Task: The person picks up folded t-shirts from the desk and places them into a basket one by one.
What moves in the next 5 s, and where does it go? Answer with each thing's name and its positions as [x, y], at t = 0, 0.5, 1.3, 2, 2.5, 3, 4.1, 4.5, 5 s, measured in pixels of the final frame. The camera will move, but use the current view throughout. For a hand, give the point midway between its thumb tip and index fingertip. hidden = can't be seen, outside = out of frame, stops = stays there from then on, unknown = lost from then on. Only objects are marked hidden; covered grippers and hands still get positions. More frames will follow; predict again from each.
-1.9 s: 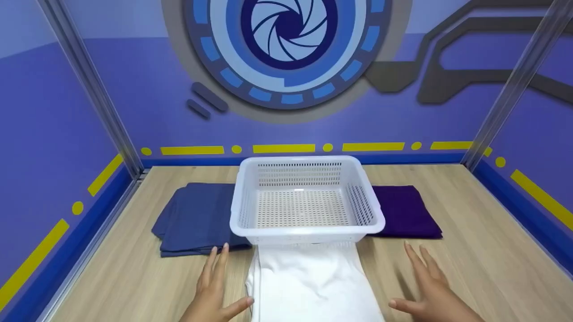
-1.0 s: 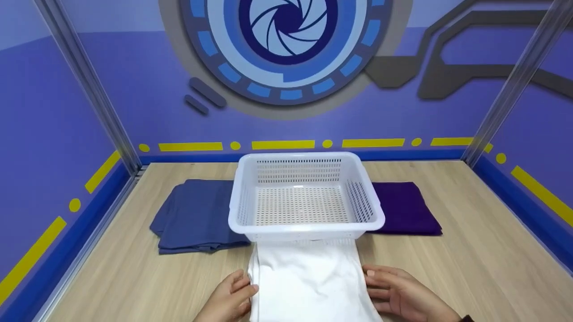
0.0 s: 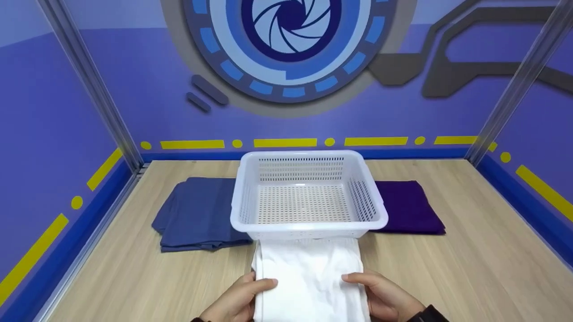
white folded t-shirt: [310, 283] [309, 283] [312, 287] [322, 275] [321, 235] [313, 202] [306, 193] [304, 196] [307, 199]
left hand: [281, 279] [285, 278] [282, 282] [281, 263] [277, 219] [270, 191] [272, 187] [270, 194] [272, 197]
right hand: [341, 279] [337, 280] [344, 287] [361, 265] [355, 220] [346, 195] [339, 188] [337, 194] [343, 188]

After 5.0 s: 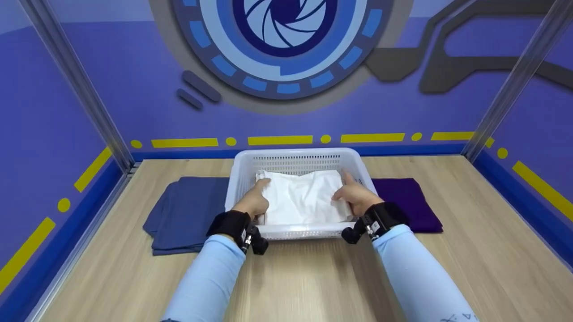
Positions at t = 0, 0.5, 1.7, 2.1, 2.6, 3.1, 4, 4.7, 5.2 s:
blue folded t-shirt: [191, 213] [191, 213] [191, 213] [191, 213] [191, 213] [195, 213] [192, 222] [190, 247] [188, 271]
left hand: [267, 196] [268, 202] [274, 200] [247, 183] [212, 189] [227, 206] [228, 218] [226, 244] [232, 273]
right hand: [339, 187] [335, 195] [340, 184] [368, 179] [373, 184] [368, 186] stops

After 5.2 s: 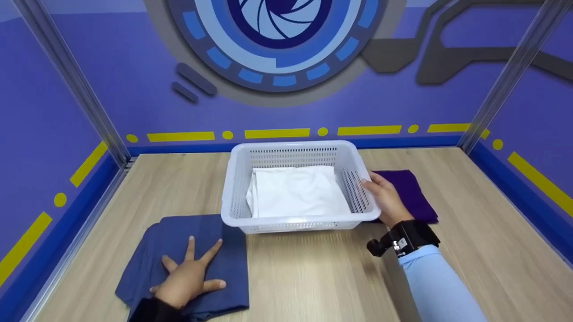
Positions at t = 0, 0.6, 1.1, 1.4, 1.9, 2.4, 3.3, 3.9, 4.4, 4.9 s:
blue folded t-shirt: [186, 264] [194, 289] [219, 292] [244, 289] [278, 284] [297, 280] [301, 279] [302, 278] [302, 279] [307, 280]
left hand: [230, 265] [241, 298] [265, 308] [288, 309] [321, 299] [341, 290] [313, 280] [262, 267] [261, 281] [282, 284]
right hand: [365, 178] [365, 178] [365, 178] [365, 178] [365, 178] [365, 177] [366, 178] [371, 227] [360, 262] [342, 276]

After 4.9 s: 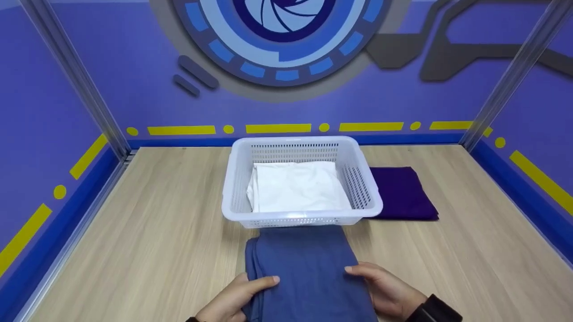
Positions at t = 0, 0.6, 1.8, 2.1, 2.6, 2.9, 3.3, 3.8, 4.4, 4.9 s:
blue folded t-shirt: [307, 275] [310, 275] [314, 272] [317, 267] [315, 224] [313, 198] [310, 177] [302, 171] [299, 177] [298, 180]
left hand: [282, 279] [286, 280] [278, 262] [279, 252] [278, 213] [280, 195] [276, 175] [271, 169] [268, 179] [258, 175]
right hand: [343, 272] [340, 272] [355, 258] [360, 246] [357, 206] [352, 184] [348, 175] [339, 162] [330, 173] [336, 175]

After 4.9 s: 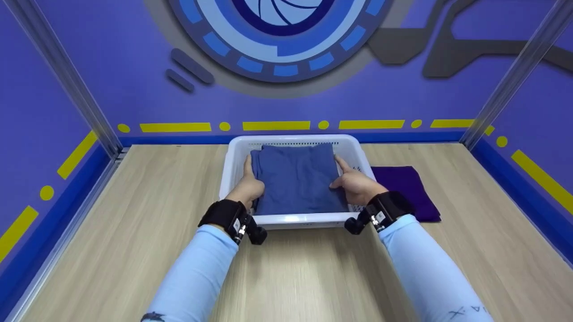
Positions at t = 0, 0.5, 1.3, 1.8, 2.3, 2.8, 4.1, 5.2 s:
purple folded t-shirt: [406, 186] [406, 186] [406, 186] [406, 186] [406, 186] [406, 186] [405, 193] [418, 215]
left hand: [256, 175] [263, 181] [259, 188] [259, 185] [255, 168] [237, 176] [231, 183] [231, 182]
right hand: [337, 175] [335, 182] [333, 191] [334, 190] [335, 180] [351, 163] [371, 191] [386, 209]

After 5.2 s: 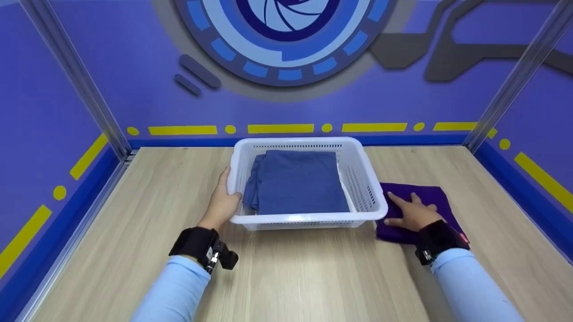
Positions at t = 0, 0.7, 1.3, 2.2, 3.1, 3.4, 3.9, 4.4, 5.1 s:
purple folded t-shirt: [418, 214] [425, 246] [410, 272] [349, 277] [311, 270] stops
left hand: [236, 183] [236, 183] [236, 184] [236, 183] [237, 183] [236, 183] [233, 190] [242, 230] [266, 269]
right hand: [388, 210] [392, 240] [376, 267] [317, 279] [282, 268] [282, 268] [288, 272] [327, 275] [364, 255]

